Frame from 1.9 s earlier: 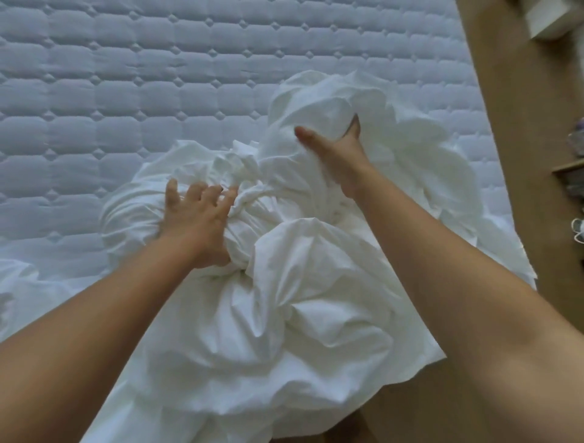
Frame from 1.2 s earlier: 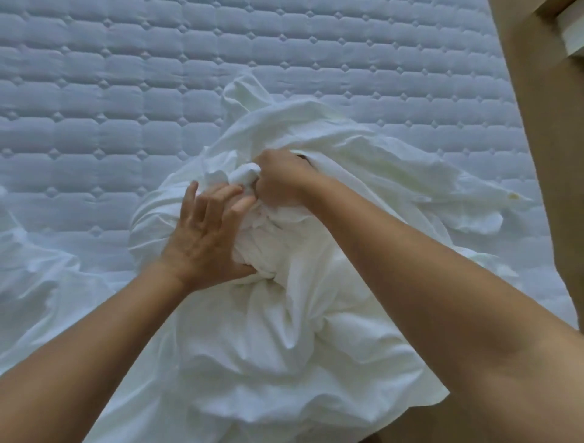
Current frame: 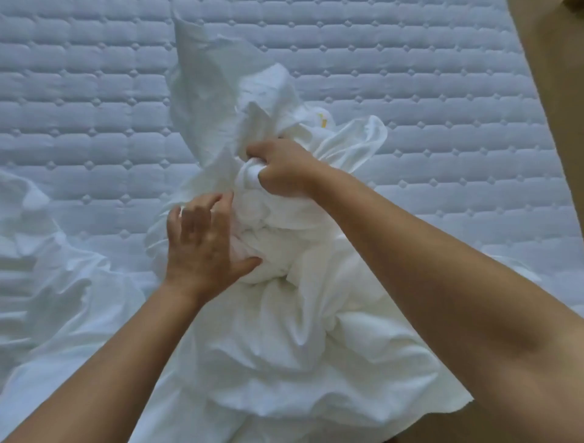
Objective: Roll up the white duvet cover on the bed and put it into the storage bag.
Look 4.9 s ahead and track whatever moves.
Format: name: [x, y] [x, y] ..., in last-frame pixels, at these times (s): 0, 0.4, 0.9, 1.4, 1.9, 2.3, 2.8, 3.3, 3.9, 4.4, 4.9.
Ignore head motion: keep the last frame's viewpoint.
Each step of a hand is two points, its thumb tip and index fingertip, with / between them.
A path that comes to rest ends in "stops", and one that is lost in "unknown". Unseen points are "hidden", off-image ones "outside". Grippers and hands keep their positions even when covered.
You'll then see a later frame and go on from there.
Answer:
white duvet cover: [260, 187] [260, 194] [259, 197] [249, 188] [237, 154] [225, 114] [226, 111] [230, 112] [234, 118] [242, 188] [259, 187]
left hand: [264, 255]/[225, 193] [277, 255]/[254, 170] [268, 257]/[240, 188] [264, 275]/[225, 179] [217, 206]/[217, 143] [182, 79]/[149, 64] [205, 113]/[166, 106] [184, 116]/[151, 118] [195, 130]/[186, 121] [242, 237]/[205, 241] [262, 173]/[188, 141]
right hand: [252, 168]/[256, 172] [266, 202]/[259, 183] [287, 224]/[309, 161] [278, 206]/[276, 158] [248, 134]/[262, 76] [239, 144]/[240, 71] [211, 74]/[238, 73] [240, 125]/[268, 75] [247, 137]/[278, 75] [232, 170]/[245, 123] [271, 159]/[334, 138]

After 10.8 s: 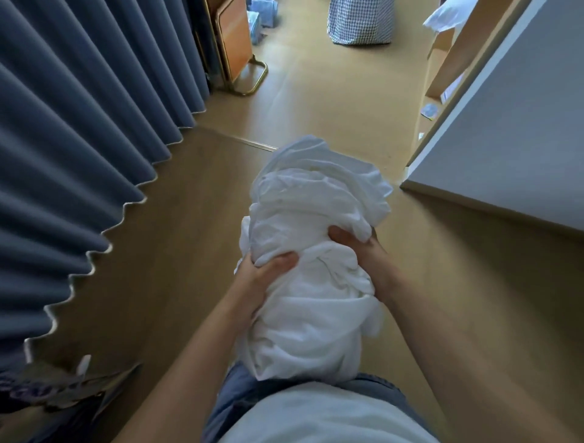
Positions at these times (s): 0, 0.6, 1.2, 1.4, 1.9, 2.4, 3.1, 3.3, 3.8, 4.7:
white duvet cover: [310, 260] [313, 117] [311, 22] [313, 2] outside outside outside outside outside [328, 20]
left hand: [299, 259]/[290, 242] [294, 30]/[295, 44] outside outside outside outside outside outside outside outside
right hand: [328, 230]/[338, 214] [322, 40]/[332, 52] outside outside outside outside outside outside outside outside

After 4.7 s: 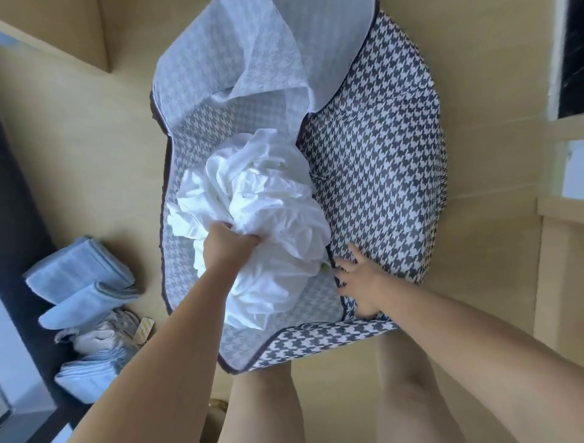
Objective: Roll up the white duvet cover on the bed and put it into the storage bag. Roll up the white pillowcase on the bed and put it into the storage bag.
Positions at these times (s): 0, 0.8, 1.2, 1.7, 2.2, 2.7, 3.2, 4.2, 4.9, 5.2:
white duvet cover: [255, 224] [276, 207] [391, 224] [391, 235] [391, 235] [391, 235] [391, 235] hidden hidden hidden
houndstooth storage bag: [328, 183] [383, 172] [507, 196] outside outside hidden hidden hidden hidden hidden
left hand: [258, 236]/[237, 231] [297, 251]/[289, 240] [494, 319]/[489, 289] [535, 375]/[509, 392] outside outside outside outside outside outside
right hand: [342, 303]/[329, 276] [449, 243]/[481, 252] outside outside outside outside outside outside outside outside

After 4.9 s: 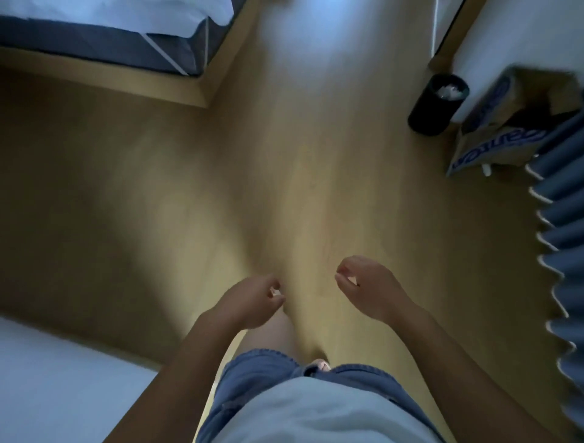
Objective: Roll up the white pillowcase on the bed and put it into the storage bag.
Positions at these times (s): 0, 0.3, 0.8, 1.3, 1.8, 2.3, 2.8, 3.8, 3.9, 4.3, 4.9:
left hand: [284, 292]/[279, 285] [270, 176]/[265, 177] [319, 59]/[314, 66] outside outside outside outside outside outside outside outside
right hand: [338, 271]/[339, 274] [306, 161]/[308, 167] [351, 42]/[350, 48] outside outside outside outside outside outside outside outside

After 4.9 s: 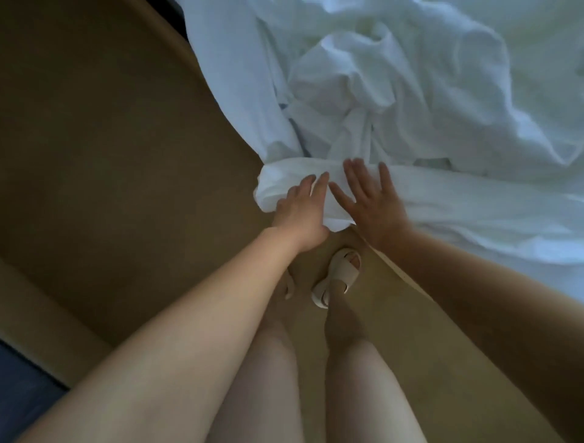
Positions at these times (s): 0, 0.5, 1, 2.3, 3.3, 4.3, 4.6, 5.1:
large white bed linen: [383, 110] [423, 73] hidden hidden hidden outside outside outside
left hand: [327, 222]/[324, 168] [398, 190]/[362, 133] unknown
right hand: [347, 217]/[333, 174] [447, 139]/[438, 147] unknown

